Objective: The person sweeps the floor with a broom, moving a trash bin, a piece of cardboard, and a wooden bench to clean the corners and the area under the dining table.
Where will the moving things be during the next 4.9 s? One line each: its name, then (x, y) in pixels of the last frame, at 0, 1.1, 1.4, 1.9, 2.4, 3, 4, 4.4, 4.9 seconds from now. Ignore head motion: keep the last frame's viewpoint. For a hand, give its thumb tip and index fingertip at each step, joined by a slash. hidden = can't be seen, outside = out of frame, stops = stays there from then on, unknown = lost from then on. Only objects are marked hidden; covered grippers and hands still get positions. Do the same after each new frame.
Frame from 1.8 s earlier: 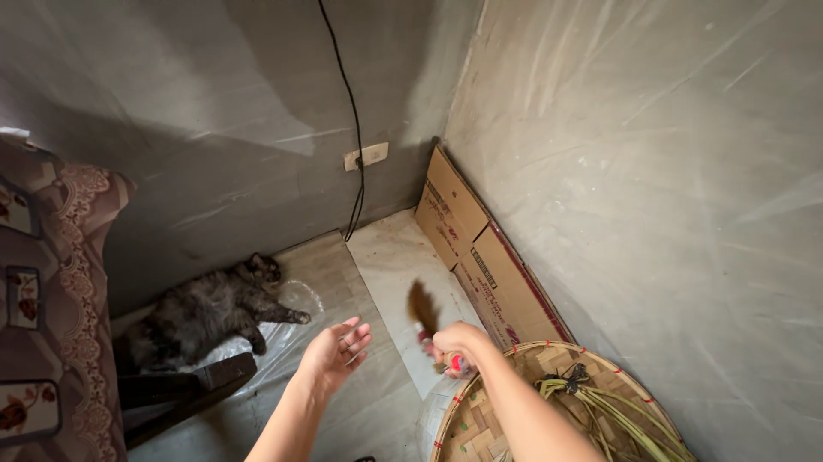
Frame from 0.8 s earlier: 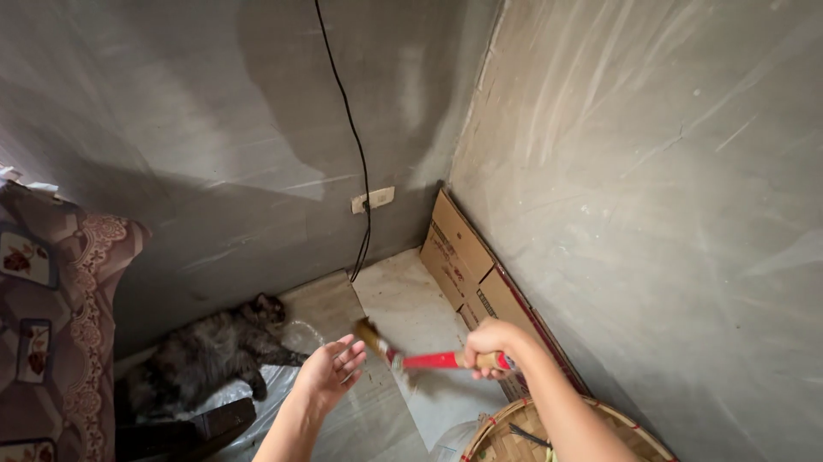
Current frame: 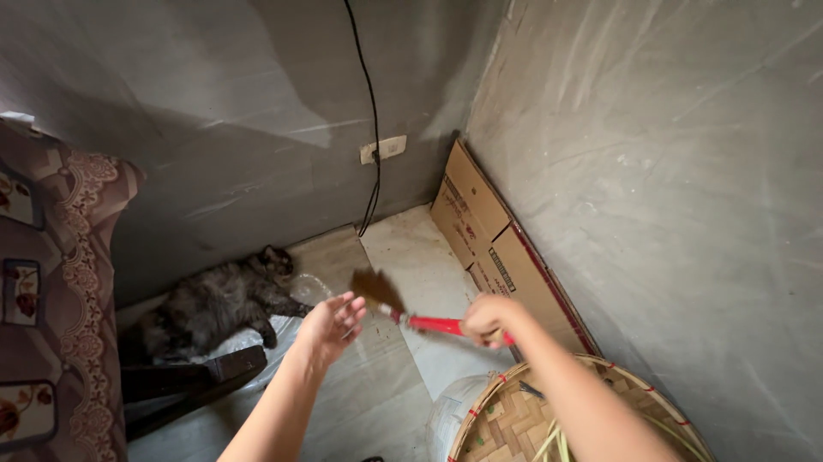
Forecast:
red-handled broom: (417, 322) (405, 347) (392, 392) outside outside outside outside outside outside
left hand: (342, 299)/(352, 296) (338, 343)/(347, 335) (305, 410)/(315, 396) outside outside outside outside outside outside
right hand: (476, 336)/(474, 340) (427, 391)/(429, 373) (413, 443)/(417, 420) outside outside outside outside outside outside

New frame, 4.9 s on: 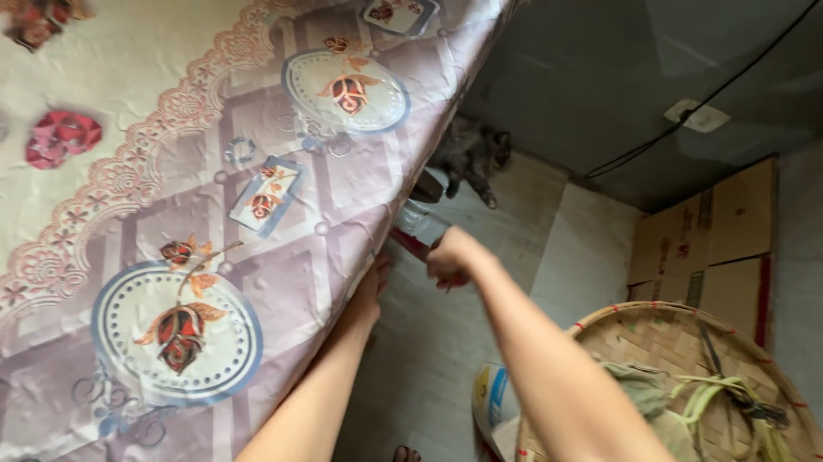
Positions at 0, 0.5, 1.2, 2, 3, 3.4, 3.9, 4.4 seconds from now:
red-handled broom: (409, 244) (417, 331) (399, 459) outside outside outside outside outside
left hand: (374, 259)/(382, 257) (388, 273)/(391, 271) (371, 385)/(378, 363) outside outside outside outside outside
right hand: (431, 269)/(433, 268) (477, 336)/(483, 331) outside outside outside outside outside outside

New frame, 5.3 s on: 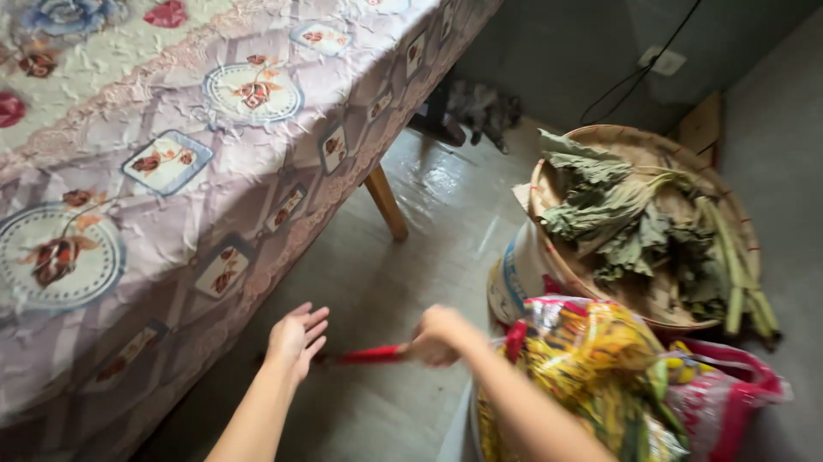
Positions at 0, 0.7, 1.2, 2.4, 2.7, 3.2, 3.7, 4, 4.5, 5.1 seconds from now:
red-handled broom: (358, 355) (415, 370) (420, 289) (321, 275) (356, 283) (479, 242) (466, 169) (432, 179) (445, 138) (469, 160)
left hand: (308, 317)/(309, 304) (338, 317)/(343, 303) (295, 320)/(306, 312) (271, 276)/(283, 271) (306, 271)/(313, 269) (402, 227)/(406, 229) (415, 166)/(421, 170) (410, 139)/(416, 140) (406, 138)/(410, 140) (418, 153)/(422, 158)
right hand: (404, 354)/(421, 358) (468, 387)/(477, 386) (417, 332)/(430, 335) (349, 291)/(356, 298) (374, 309)/(383, 310) (490, 253)/(498, 251) (452, 191)/(456, 192) (426, 169)/(429, 172) (438, 157)/(448, 158) (466, 185)/(473, 186)

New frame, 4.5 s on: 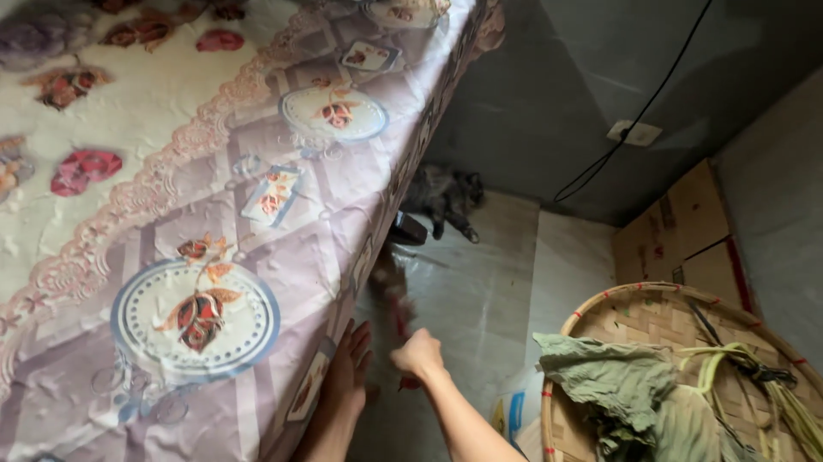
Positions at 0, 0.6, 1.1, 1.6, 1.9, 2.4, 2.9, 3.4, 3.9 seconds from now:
red-handled broom: (400, 318) (441, 377) outside outside outside outside outside outside outside
left hand: (346, 333)/(353, 323) (366, 371)/(374, 362) outside outside outside outside outside outside outside
right hand: (395, 352)/(410, 346) (444, 430)/(455, 417) outside outside outside outside outside outside outside

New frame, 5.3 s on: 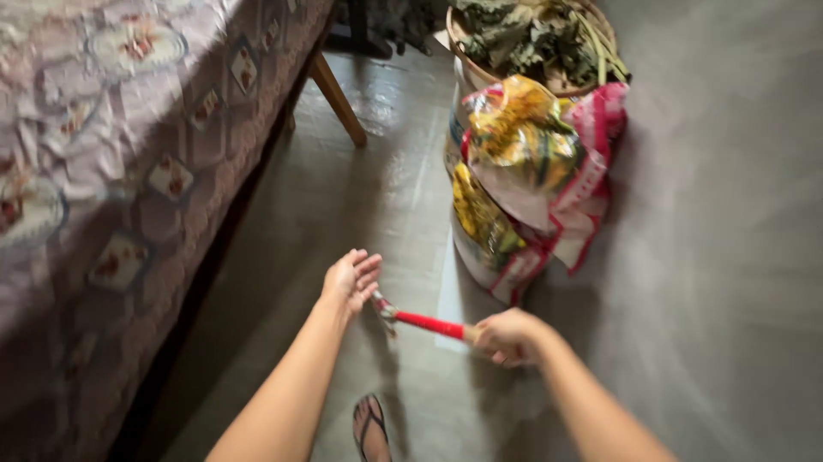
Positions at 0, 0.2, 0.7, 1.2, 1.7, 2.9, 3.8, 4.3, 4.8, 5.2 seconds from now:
red-handled broom: (414, 318) (459, 324) (404, 373) (508, 395) (349, 442) outside outside outside outside outside
left hand: (355, 252)/(367, 253) (362, 282)/(374, 280) (309, 341)/(324, 336) (327, 351)/(342, 347) (294, 393)/(306, 394) outside/(328, 461) outside outside outside outside
right hand: (478, 347)/(471, 336) (519, 355)/(519, 356) (416, 413)/(416, 430) (536, 433)/(539, 433) outside outside outside outside outside outside

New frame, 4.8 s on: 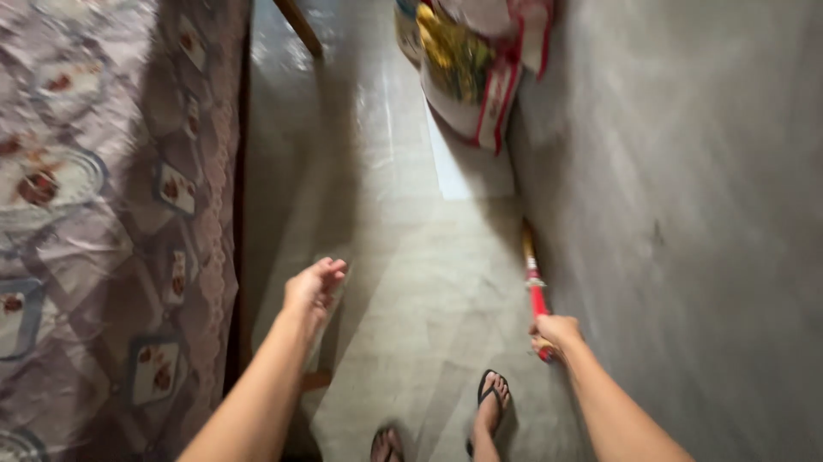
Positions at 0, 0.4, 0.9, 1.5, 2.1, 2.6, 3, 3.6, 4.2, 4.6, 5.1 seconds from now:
red-handled broom: (536, 290) (405, 328) (545, 339) (512, 326) (336, 312) (520, 242) (392, 261) (391, 206) (279, 185) (257, 172) (427, 377)
left hand: (329, 261)/(333, 260) (351, 294)/(357, 296) (394, 293)/(398, 295) (365, 295)/(369, 289) (296, 281)/(305, 281) (307, 268)/(316, 266) (315, 282)/(322, 275) (287, 236)/(295, 234) (266, 232)/(277, 225) (272, 252)/(276, 247) (430, 397)/(428, 393)
right hand: (535, 325)/(531, 331) (439, 380)/(433, 369) (539, 392)/(539, 396) (523, 385)/(520, 380) (366, 340)/(368, 347) (515, 268)/(516, 270) (438, 279)/(440, 280) (405, 230)/(407, 227) (283, 171)/(288, 178) (266, 172)/(272, 162) (422, 363)/(429, 358)

